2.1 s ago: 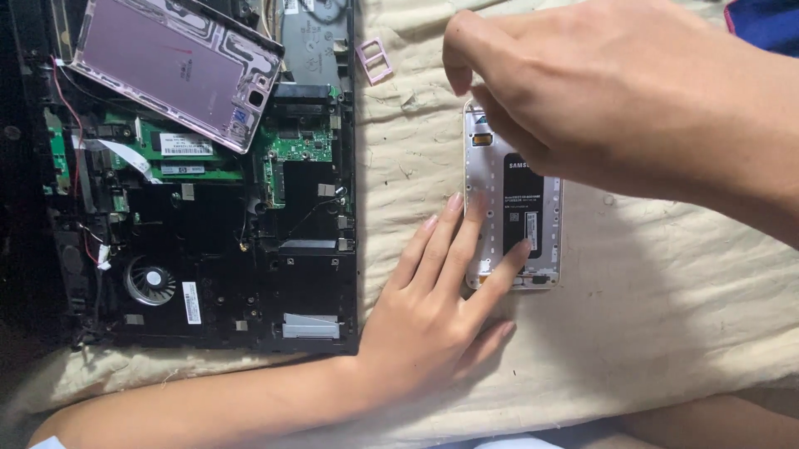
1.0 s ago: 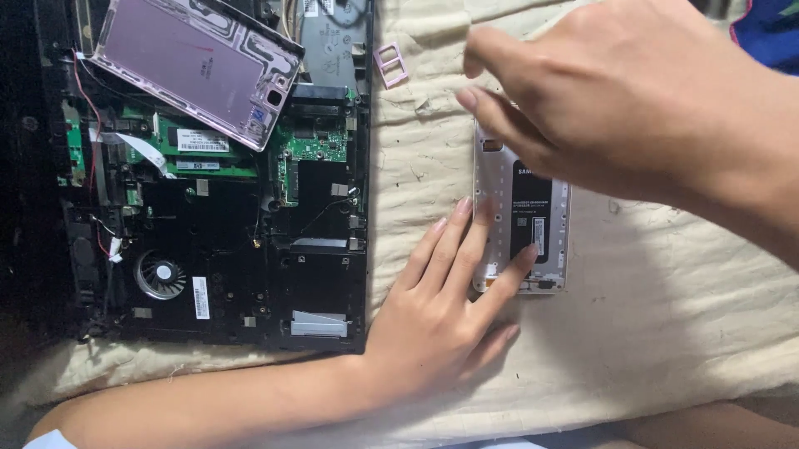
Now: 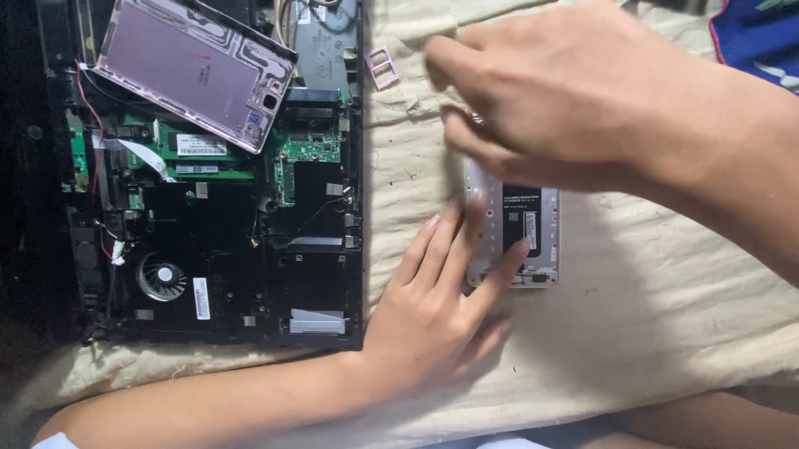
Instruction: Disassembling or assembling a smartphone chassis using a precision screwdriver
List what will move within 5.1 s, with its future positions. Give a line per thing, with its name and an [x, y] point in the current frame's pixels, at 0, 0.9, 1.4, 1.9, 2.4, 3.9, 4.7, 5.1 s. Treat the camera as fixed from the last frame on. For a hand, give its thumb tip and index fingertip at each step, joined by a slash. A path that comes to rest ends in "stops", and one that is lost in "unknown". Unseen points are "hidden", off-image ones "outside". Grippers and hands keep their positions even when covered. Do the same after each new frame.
right hand: [458, 99]/[481, 82] [485, 78]/[520, 123] [480, 83]/[502, 83] [509, 83]/[516, 91] [504, 88]/[499, 78] [496, 93]/[505, 84] [497, 88]/[518, 94] [492, 78]/[496, 78]

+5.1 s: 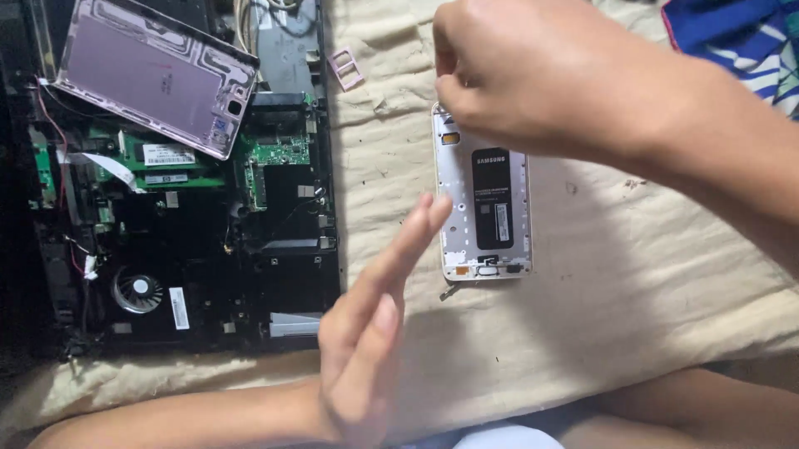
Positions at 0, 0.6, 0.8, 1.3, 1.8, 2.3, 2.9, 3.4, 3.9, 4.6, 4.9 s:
white precision screwdriver: hidden [550, 100] [575, 168] [730, 107] [656, 166] [610, 203] [543, 207] [616, 65] [583, 26] outside outside
Samsung phone chassis with battery: [482, 188] [482, 188] [482, 188] [482, 188] [482, 188] [482, 188] [450, 193] stops
left hand: [397, 322]/[430, 231] [376, 270]/[441, 217] [433, 289]/[442, 273] [485, 348]/[453, 363] [487, 389]/[461, 391] [475, 297]/[508, 238] [475, 287]/[478, 225] [467, 310]/[496, 260] [462, 313]/[496, 254] [467, 293]/[491, 253] [467, 290]/[491, 253]
right hand: [456, 83]/[461, 83] [511, 111]/[505, 93] [556, 176]/[552, 156] [714, 94]/[677, 106] [715, 174]/[724, 88] [578, 218]/[586, 230] [504, 213]/[514, 229] [561, 71]/[577, 81] outside outside [519, 9]/outside

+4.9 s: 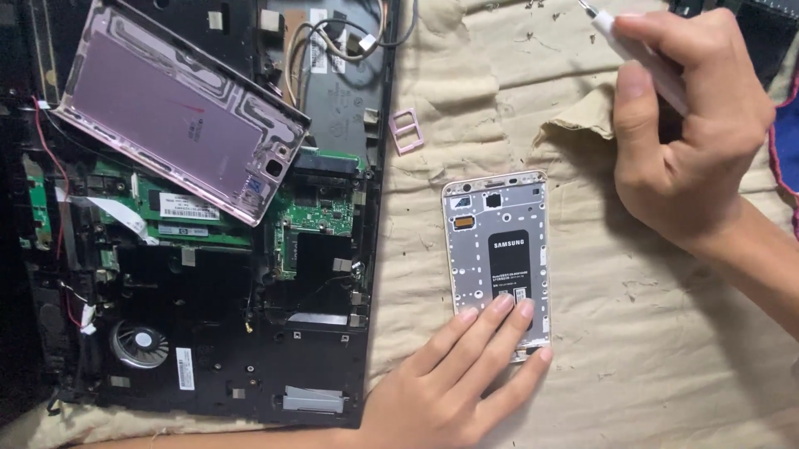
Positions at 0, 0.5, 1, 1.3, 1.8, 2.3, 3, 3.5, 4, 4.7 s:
white precision screwdriver: [639, 55] [658, 78] [676, 100] [694, 44] [627, 45] [702, 72] [676, 144] [718, 124] [682, 366] [601, 420]
left hand: [506, 372]/[542, 343] outside outside outside [515, 445]/[516, 443] outside/[517, 448] outside [504, 446]/outside [509, 417]/[520, 391] [517, 419]/[521, 403]
right hand: [632, 67]/[630, 24] [598, 78]/[607, 110] [619, 77]/[631, 74] [662, 25]/[677, 12] [598, 38]/[605, 11] [653, 36]/[623, 82] [657, 125]/[638, 117] [765, 98]/[682, 124] [694, 362]/[646, 350] [608, 443]/[578, 412]

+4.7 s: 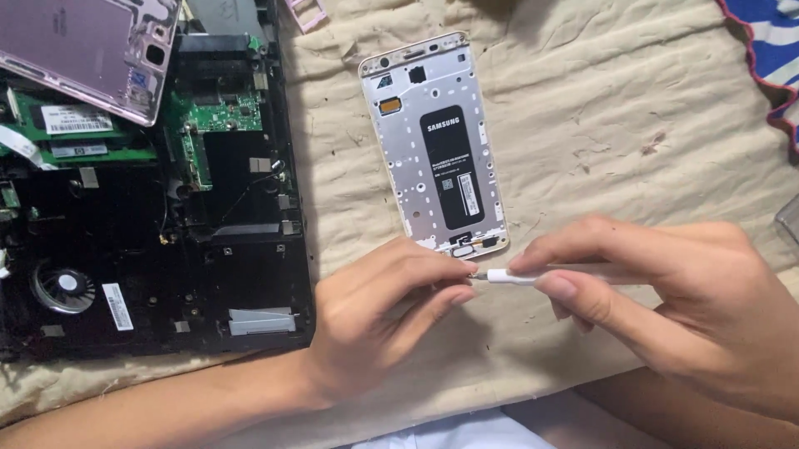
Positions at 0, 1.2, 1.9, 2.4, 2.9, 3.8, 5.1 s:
white precision screwdriver: [549, 277] [512, 301] [508, 327] [475, 307] [469, 302] [449, 300] [433, 307]
left hand: [466, 293]/[465, 273] [475, 308]/[456, 300] [416, 280]/[425, 310] [419, 300]/[422, 292] [422, 288]/[424, 278] [408, 286]/[411, 274] [402, 297]/[395, 284]
right hand: [558, 298]/[526, 275] [547, 330]/[532, 307] [533, 354]/[525, 336] [503, 351]/[487, 321] [515, 339]/[490, 308] [492, 336]/[466, 305] [482, 337]/[449, 313]

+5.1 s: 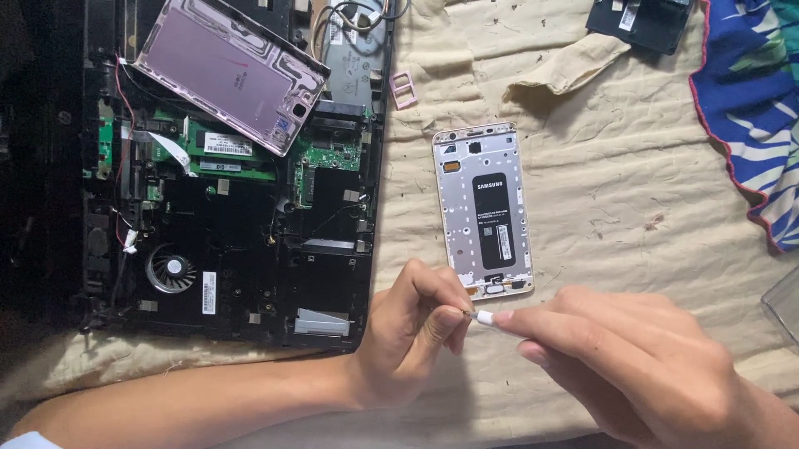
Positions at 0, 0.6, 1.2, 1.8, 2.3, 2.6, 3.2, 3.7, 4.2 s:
white precision screwdriver: [492, 319] [491, 318] [486, 305] [490, 309] [576, 241] [514, 215] [493, 187] [483, 193] [468, 199]
left hand: [461, 315]/[453, 308] [454, 311]/[448, 306] [450, 301]/[447, 294] [465, 310]/[461, 299] [477, 327]/[488, 275] [499, 349]/[526, 303] [493, 344]/[521, 301] stops
right hand: [527, 346]/[505, 323] [529, 353]/[510, 322] [512, 332]/[503, 309] [506, 336]/[514, 314] [541, 253]/[548, 237] [509, 244]/[505, 222] [486, 208]/[487, 196] [479, 215]/[483, 207] [468, 212]/[481, 206]

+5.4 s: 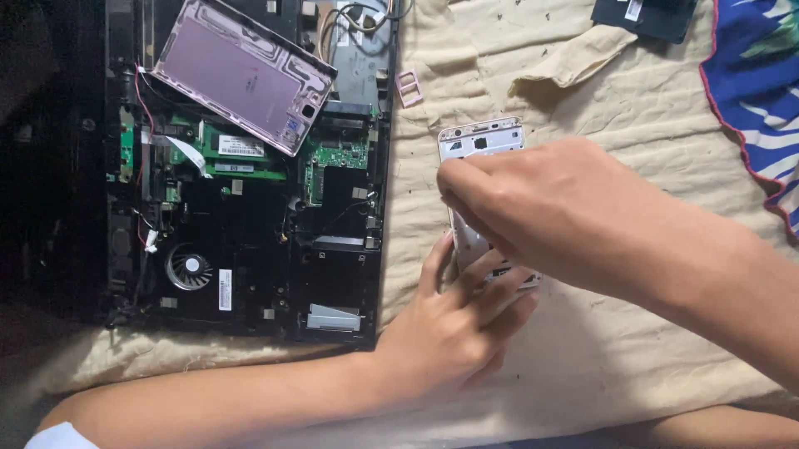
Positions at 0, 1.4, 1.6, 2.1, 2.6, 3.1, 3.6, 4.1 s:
right hand: [475, 208]/[488, 199] [483, 235]/[468, 205] [479, 213]/[477, 197] [469, 210]/[479, 193] [470, 237]/[473, 212] [473, 222]/[474, 195] [450, 211]/[469, 184] [465, 226]/[482, 199]

